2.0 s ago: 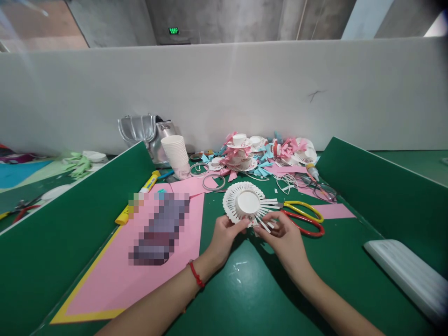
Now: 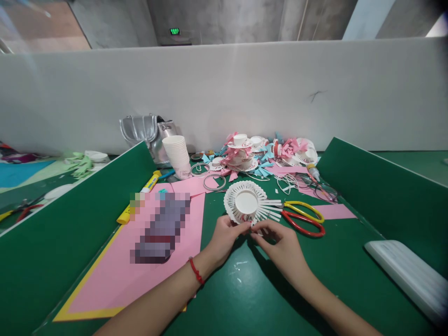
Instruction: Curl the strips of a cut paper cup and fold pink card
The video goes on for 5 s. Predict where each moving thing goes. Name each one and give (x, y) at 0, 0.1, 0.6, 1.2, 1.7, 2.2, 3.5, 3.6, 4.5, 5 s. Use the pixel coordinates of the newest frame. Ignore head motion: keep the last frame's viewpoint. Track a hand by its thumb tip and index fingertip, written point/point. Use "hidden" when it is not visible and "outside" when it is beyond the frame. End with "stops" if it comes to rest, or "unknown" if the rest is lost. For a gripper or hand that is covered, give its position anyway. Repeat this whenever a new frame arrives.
white paper cup cut into strips: (246, 203) (243, 202) (244, 204) (253, 206) (254, 206) (251, 204) (245, 203) (244, 203) (255, 208) (254, 206)
right hand: (253, 234)/(251, 232) (253, 237)/(249, 232) (261, 229)/(256, 227) (260, 225)/(265, 231) (259, 225)/(267, 224) (257, 227)/(264, 220) (253, 238)/(252, 234) (255, 236)/(252, 234) (260, 226)/(262, 229) (258, 223)/(263, 229)

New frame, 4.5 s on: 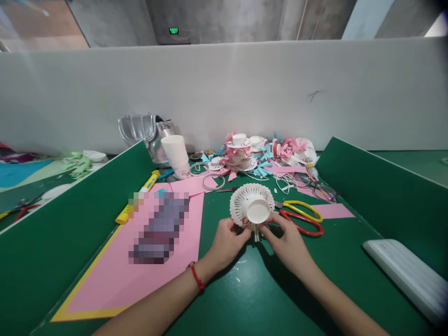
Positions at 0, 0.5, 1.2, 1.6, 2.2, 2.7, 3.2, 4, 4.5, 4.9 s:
white paper cup cut into strips: (254, 207) (253, 205) (247, 203) (244, 202) (239, 203) (241, 203) (246, 206) (248, 208) stops
left hand: (254, 226)/(251, 232) (256, 226)/(255, 228) (251, 222)/(250, 219) (252, 224)/(248, 226) (249, 220)/(245, 225) (249, 221)/(243, 228) (250, 225)/(249, 227) (251, 226)/(250, 228) (256, 229)/(252, 228) (259, 231)/(256, 228)
right hand: (259, 225)/(260, 229) (257, 223)/(262, 228) (258, 224)/(257, 224) (251, 229)/(253, 230) (257, 232)/(251, 233) (258, 232)/(252, 234) (262, 226)/(259, 229) (261, 224)/(258, 225) (258, 226)/(263, 231) (259, 225)/(263, 230)

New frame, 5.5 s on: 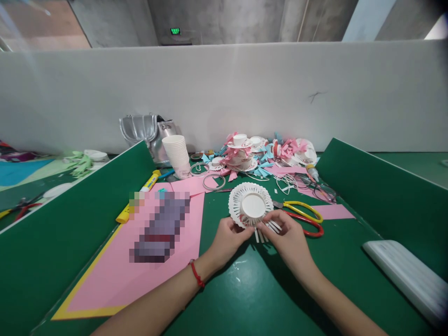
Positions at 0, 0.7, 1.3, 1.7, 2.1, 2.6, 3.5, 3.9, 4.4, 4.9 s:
white paper cup cut into strips: (252, 206) (245, 203) (241, 204) (242, 205) (252, 211) (253, 206) (249, 203) (250, 204) (243, 205) (249, 207)
left hand: (258, 229)/(256, 226) (253, 225)/(247, 230) (251, 220)/(248, 223) (252, 222)/(250, 223) (253, 229)/(253, 228) (257, 229)/(255, 226) (252, 224)/(251, 218) (255, 227)/(253, 223) (251, 221)/(246, 226) (252, 225)/(251, 226)
right hand: (260, 225)/(266, 222) (255, 231)/(253, 232) (258, 235)/(254, 234) (258, 233)/(254, 235) (258, 228)/(259, 232) (258, 225)/(267, 227) (259, 224)/(258, 225) (253, 231)/(251, 233) (255, 239)/(249, 232) (262, 231)/(258, 229)

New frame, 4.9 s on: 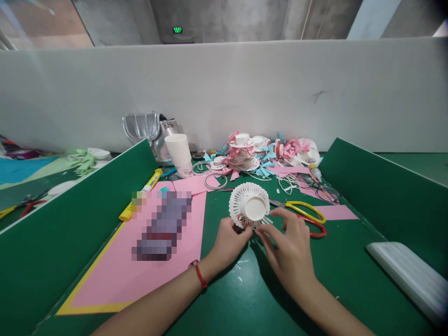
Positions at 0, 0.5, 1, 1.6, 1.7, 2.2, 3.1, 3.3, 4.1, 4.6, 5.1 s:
white paper cup cut into strips: (251, 206) (254, 208) (256, 206) (256, 204) (254, 205) (254, 207) (247, 204) (249, 203) (242, 203) stops
left hand: (254, 224)/(253, 225) (256, 228)/(255, 229) (260, 228)/(258, 224) (258, 225)/(258, 220) (259, 225)/(258, 218) (261, 229)/(259, 223) (257, 223)/(254, 226) (259, 225)/(257, 223) (253, 218)/(250, 221) (255, 221)/(249, 227) (257, 221)/(253, 228)
right hand: (264, 230)/(260, 228) (264, 227)/(262, 226) (262, 224)/(266, 227) (265, 219)/(276, 208) (263, 219)/(270, 205) (261, 224)/(272, 204) (257, 227)/(255, 229) (258, 227)/(258, 228) (262, 230)/(255, 229) (262, 228)/(258, 228) (264, 227)/(259, 227)

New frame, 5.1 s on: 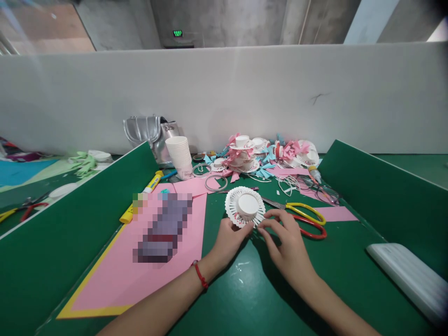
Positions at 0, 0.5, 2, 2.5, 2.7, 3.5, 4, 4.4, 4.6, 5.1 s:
white paper cup cut into strips: (246, 206) (248, 208) (255, 208) (257, 208) (257, 206) (249, 204) (245, 204) (243, 205) (242, 204) (244, 207)
left hand: (257, 223)/(254, 229) (256, 225)/(255, 228) (264, 232)/(261, 227) (262, 230)/(260, 223) (263, 232)/(261, 227) (257, 225)/(255, 224) (256, 225)/(253, 228) (255, 223)/(250, 225) (254, 222)/(249, 223) (255, 225)/(252, 216)
right hand: (264, 229)/(260, 229) (264, 229)/(260, 231) (263, 226)/(269, 231) (263, 227)/(269, 229) (264, 227)/(272, 230) (265, 226)/(260, 226) (259, 230)/(257, 232) stops

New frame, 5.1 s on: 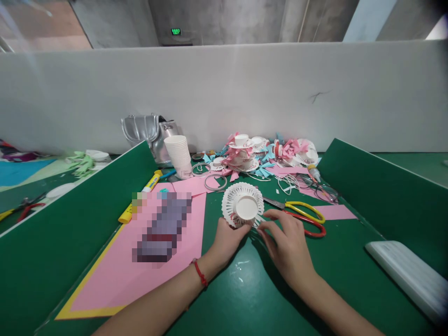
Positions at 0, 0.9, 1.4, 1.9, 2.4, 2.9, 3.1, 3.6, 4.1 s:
white paper cup cut into strips: (244, 206) (255, 208) (257, 208) (253, 203) (249, 201) (247, 204) (246, 204) (244, 204) (251, 206)
left hand: (254, 224)/(252, 215) (261, 231)/(260, 228) (258, 231)/(257, 228) (255, 225)/(253, 225) (252, 222)/(250, 223) (253, 223)/(249, 227) (253, 222)/(249, 227) (253, 220)/(250, 222) (254, 226)/(254, 228)
right hand: (266, 229)/(260, 229) (263, 223)/(264, 227) (262, 226)/(265, 230) (257, 227)/(268, 217) (260, 227)/(257, 228) (256, 231)/(256, 233) (257, 234)/(255, 235) (262, 234)/(257, 232) (264, 225)/(264, 230)

